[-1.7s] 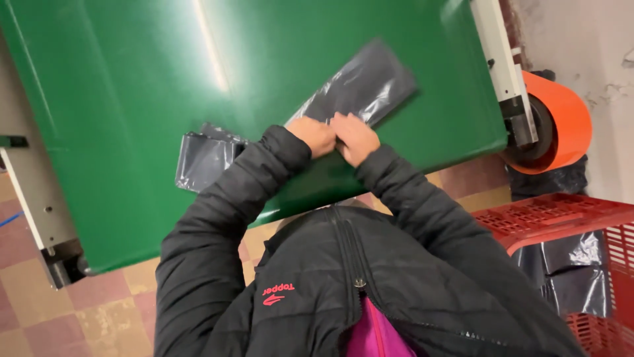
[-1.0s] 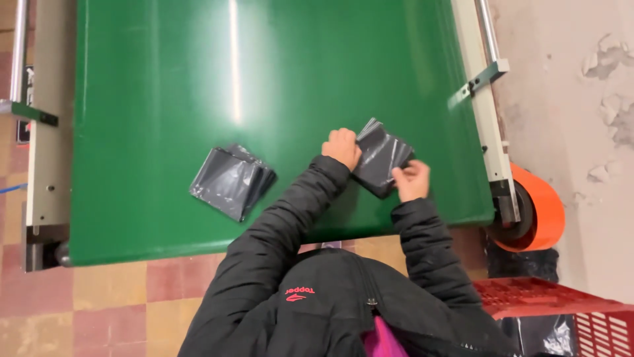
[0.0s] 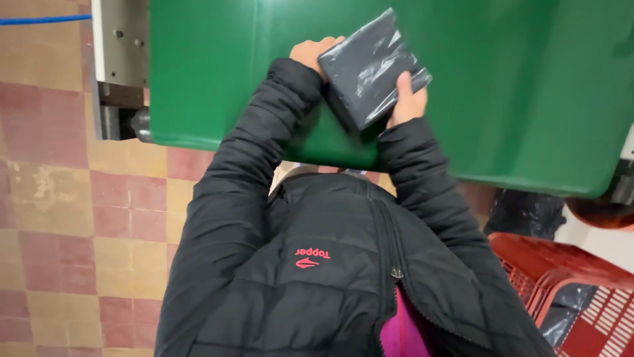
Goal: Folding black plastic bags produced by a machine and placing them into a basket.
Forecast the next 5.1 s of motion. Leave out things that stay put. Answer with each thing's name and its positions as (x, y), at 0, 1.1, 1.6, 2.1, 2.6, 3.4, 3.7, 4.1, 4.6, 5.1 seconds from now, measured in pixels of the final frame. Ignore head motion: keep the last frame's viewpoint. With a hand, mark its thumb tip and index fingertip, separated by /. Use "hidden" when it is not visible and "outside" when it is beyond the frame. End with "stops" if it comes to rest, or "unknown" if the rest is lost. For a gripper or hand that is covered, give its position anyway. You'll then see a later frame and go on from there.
black plastic bag: (374, 71) (544, 256) (501, 304) (478, 316) hidden hidden hidden hidden hidden hidden
black plastic bag: hidden hidden hidden outside outside (555, 79) (553, 88) (502, 56) (519, 55) (506, 99)
left hand: (337, 55)/(340, 43) (536, 232)/(573, 228) (497, 216)/(513, 207) (487, 220)/(501, 206) (459, 171)/(486, 132) (462, 172)/(468, 166) (493, 101)/(483, 101) outside (520, 73)/(530, 56) (416, 39)/(437, 46)
right hand: (408, 75)/(409, 67) (552, 282)/(563, 280) (510, 318)/(511, 313) (483, 316)/(459, 315) outside (566, 165)/(588, 151) outside/(593, 125) (581, 14)/(593, 6) (544, 15)/outside (559, 116)/(562, 109)

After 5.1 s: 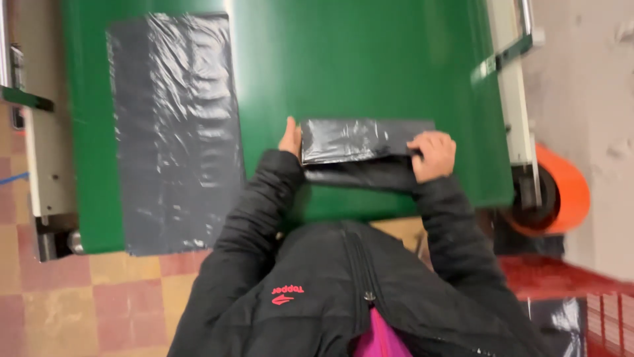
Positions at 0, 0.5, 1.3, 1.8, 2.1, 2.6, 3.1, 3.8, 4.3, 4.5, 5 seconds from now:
black plastic bag: (365, 151) (366, 164) (357, 184) (358, 164) (375, 174) (395, 165) (387, 162) stops
black plastic bag: (176, 134) (176, 134) (176, 134) (176, 134) (176, 134) (176, 134) (176, 134) (197, 139) (224, 112) (214, 116) (206, 146)
left hand: (291, 122)/(317, 120) (309, 150)/(297, 126) (316, 193)/(320, 186) (347, 199)/(344, 198) (381, 188)/(373, 190) (364, 171)/(359, 170) (268, 244)/(244, 202) (142, 184)/(141, 181) (156, 70)/(143, 65) (195, 99)/(187, 84) (152, 170)/(132, 145)
right hand: (415, 153)/(411, 147) (410, 181)/(405, 178) (396, 196)/(396, 182) (365, 201)/(353, 181) (385, 218)/(370, 208) (409, 188)/(405, 183) (297, 233)/(282, 208) (251, 169)/(256, 164) (230, 60)/(230, 40) (230, 68)/(229, 56) (240, 157)/(228, 151)

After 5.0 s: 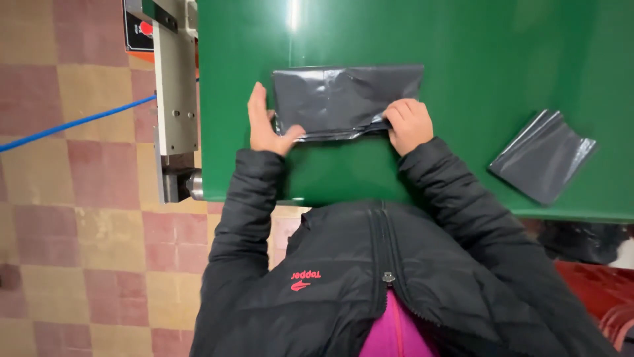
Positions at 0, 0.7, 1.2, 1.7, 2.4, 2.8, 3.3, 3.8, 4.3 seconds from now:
black plastic bag: (345, 102) (369, 119) (451, 141) (533, 162) outside outside outside hidden hidden
black plastic bag: hidden hidden hidden hidden hidden hidden outside outside (606, 95)
left hand: (293, 124)/(272, 90) (340, 109)/(329, 118) (426, 138)/(420, 132) (532, 146)/(521, 130) outside (575, 277)/(594, 272) (540, 268)/(532, 257) (521, 236)/(532, 219) (498, 214)/(521, 187)
right hand: (392, 124)/(385, 117) (373, 150)/(374, 136) (460, 154)/(487, 141) (555, 161)/(582, 154) outside outside outside outside (585, 163)/(623, 164)

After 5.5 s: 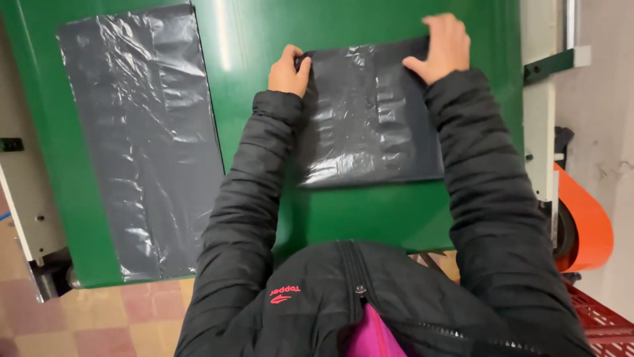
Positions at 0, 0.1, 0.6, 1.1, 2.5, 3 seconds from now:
black plastic bag: (369, 114) (366, 115) (355, 158) (359, 178) (397, 175) (397, 175)
black plastic bag: (144, 142) (144, 142) (144, 142) (144, 142) (144, 142) (157, 183)
left hand: (307, 57)/(297, 53) (316, 63)/(304, 53) (265, 124)/(310, 117) (316, 199)/(315, 180) (234, 273)/(206, 239) (175, 274)/(167, 270)
right hand: (405, 60)/(425, 25) (399, 62)/(415, 25) (404, 158)/(399, 153) (402, 188)/(400, 183) (264, 246)/(256, 216) (205, 266)/(185, 248)

